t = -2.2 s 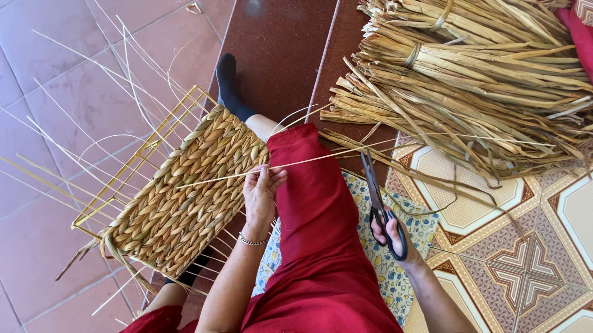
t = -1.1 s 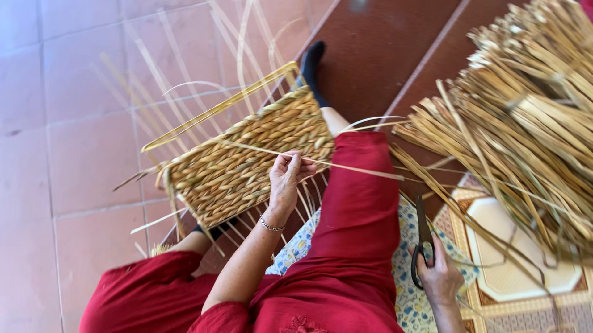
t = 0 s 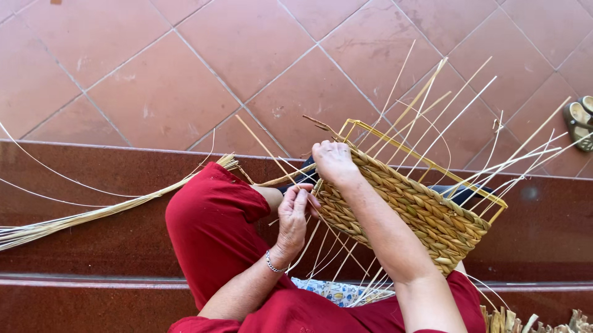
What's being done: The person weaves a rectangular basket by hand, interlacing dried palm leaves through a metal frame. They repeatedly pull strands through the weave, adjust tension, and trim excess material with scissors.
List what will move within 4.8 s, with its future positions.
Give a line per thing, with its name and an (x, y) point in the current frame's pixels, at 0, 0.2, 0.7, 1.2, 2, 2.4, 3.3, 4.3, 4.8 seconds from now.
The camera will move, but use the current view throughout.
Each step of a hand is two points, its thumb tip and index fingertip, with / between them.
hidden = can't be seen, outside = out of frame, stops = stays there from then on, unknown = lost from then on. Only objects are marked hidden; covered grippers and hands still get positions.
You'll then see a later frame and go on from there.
woven basket on yellow metal frame: (408, 202) (404, 199) (394, 209) (391, 207) (399, 210) (403, 211) (403, 216) (385, 203) (385, 183)
thin pale reed strip: (285, 174) (292, 177) (320, 204) hidden hidden hidden hidden hidden hidden
dried palm leaf strand: (283, 179) (283, 179) (266, 123) (304, 77) (295, 144) (311, 128) hidden (406, 184) (399, 178)
left hand: (303, 191)/(312, 188) (310, 201)/(319, 198) (329, 221)/(335, 216) (336, 154)/(335, 150) (342, 157)/(342, 150) (343, 149)/(338, 148) (348, 153)/(351, 149) (345, 142)/(344, 150) (363, 127)/(360, 134)
right hand: (321, 159)/(320, 153) (316, 164)/(320, 154) (321, 151)/(318, 146) (339, 136)/(330, 123) (344, 147)/(347, 145) (350, 148)/(353, 144) (362, 150)/(364, 151) (433, 217)/(436, 224) outside

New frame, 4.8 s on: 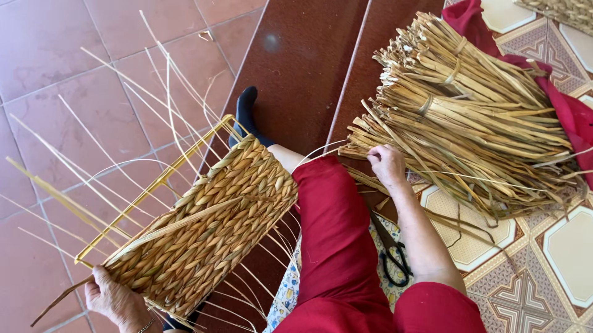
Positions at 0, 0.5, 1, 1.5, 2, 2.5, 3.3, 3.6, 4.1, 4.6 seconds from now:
woven basket on yellow metal frame: (196, 220) (198, 220) (204, 222) (183, 235) (172, 254) (171, 241) (177, 233) (171, 240) (176, 240) (172, 235)
long dried palm leaf strand: (417, 168) (423, 165) (218, 182) (148, 204) (93, 299) (62, 316) (138, 194) (152, 290) (46, 209) (137, 199)
left hand: (93, 268)/(102, 271) (99, 267)/(100, 266) (86, 282)/(85, 273) (101, 276)/(108, 267) outside (63, 312)/(74, 300) (88, 272)/(84, 259) (97, 269)/(98, 254) (116, 266)/(107, 265) (95, 279)/(88, 278)
right hand: (365, 153)/(367, 151) (394, 136)/(397, 136) (207, 185)/(201, 179) (88, 270)/(90, 266) (115, 253)/(119, 248) (118, 256)/(122, 250) (107, 253)/(99, 248) (84, 269)/(77, 267) (99, 262)/(107, 258) (107, 256)/(116, 245)

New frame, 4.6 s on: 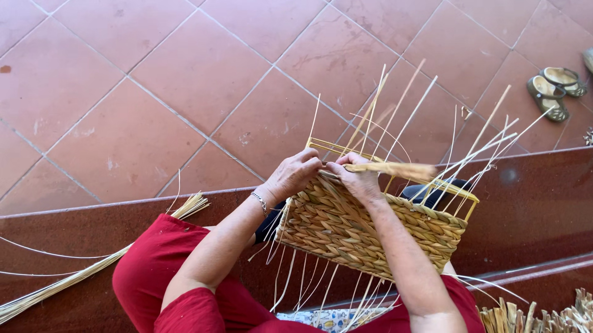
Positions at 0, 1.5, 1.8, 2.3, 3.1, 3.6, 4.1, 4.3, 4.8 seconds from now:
left hand: (315, 171)/(316, 167) (324, 173)/(334, 164) (324, 175)/(331, 165) (329, 184)/(326, 173) (322, 162)/(323, 146) (324, 172)/(335, 162) (329, 177)/(337, 167) (329, 188)/(342, 160) (327, 169)/(329, 162)
right hand: (330, 167)/(337, 167) (349, 175)/(357, 151) (348, 179)/(348, 157) (351, 171)/(354, 172) (338, 180)/(349, 179) (357, 189)/(361, 185) (362, 176)/(366, 180) (365, 181)/(368, 185) (346, 184)/(361, 189)

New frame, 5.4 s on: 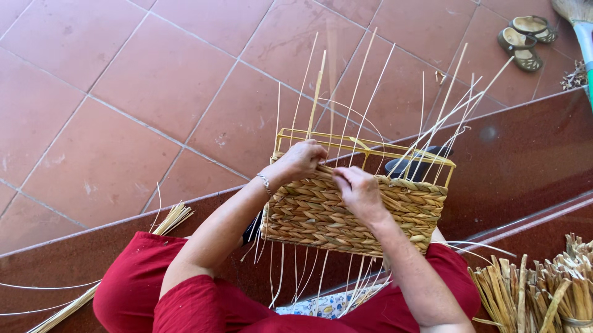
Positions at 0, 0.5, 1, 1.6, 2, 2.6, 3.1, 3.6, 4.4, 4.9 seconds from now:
left hand: (319, 159)/(324, 157) (326, 180)/(325, 167) (312, 174)/(315, 168) (316, 173)/(317, 167) (318, 159)/(316, 151) (323, 163)/(334, 156) (332, 161)/(333, 155) (333, 157)/(335, 139) (339, 183)/(338, 172) (337, 176)/(343, 170)
right hand: (336, 176)/(334, 169) (331, 170)/(339, 173) (339, 172)/(350, 172) (343, 180)/(358, 161) (334, 169)/(343, 168) (354, 168)/(360, 166) (355, 165)/(359, 165) (349, 174)/(358, 171) (363, 168)/(366, 167) (350, 170)/(365, 171)

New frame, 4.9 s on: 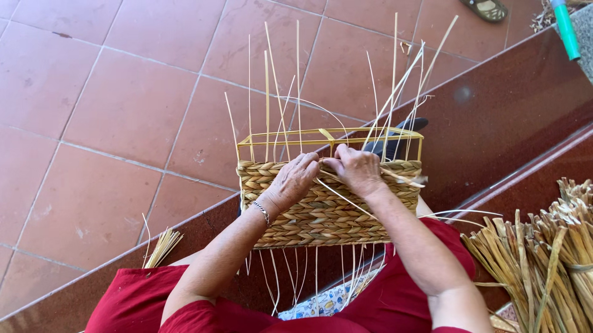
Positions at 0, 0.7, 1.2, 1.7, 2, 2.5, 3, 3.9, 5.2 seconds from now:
woven basket on yellow metal frame: (330, 190) (322, 191) (327, 192) (344, 188) (344, 183) (331, 182) (325, 188) (324, 180) (325, 179)
black-handled scissors: hidden hidden outside outside outside outside (380, 218) hidden hidden
left hand: (312, 172)/(315, 166) (314, 159)/(312, 150) (312, 159)/(306, 146) (348, 159)/(346, 157) (348, 154)/(345, 154) (345, 154)/(345, 151) (338, 159)/(338, 157) (313, 144)/(312, 135) (316, 144)/(312, 138)
right hand: (324, 164)/(339, 160) (413, 185)/(413, 184) (485, 235)/(485, 234) outside outside outside (391, 237)/(375, 213) (441, 306)/(457, 295) (333, 150)/(332, 150)

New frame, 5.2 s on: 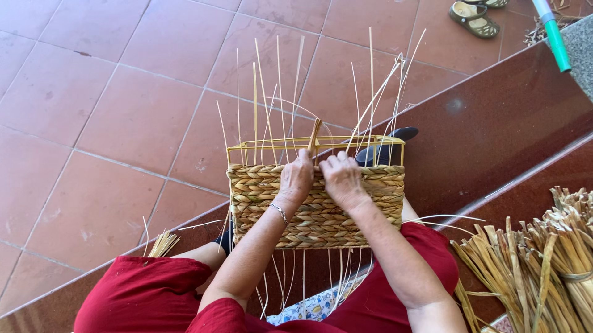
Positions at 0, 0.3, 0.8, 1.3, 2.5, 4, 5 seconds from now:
left hand: (309, 160)/(306, 154) (314, 170)/(312, 167) (308, 167)/(314, 157) (311, 168)/(313, 167) (341, 177)/(335, 169) (329, 173)/(327, 167) (323, 164)/(320, 159)
right hand: (326, 166)/(325, 166) (323, 161)/(319, 157) (332, 153)/(336, 150) (352, 173)/(364, 169) (339, 169)/(342, 165) (345, 167)/(358, 170) (536, 242)/(545, 246)

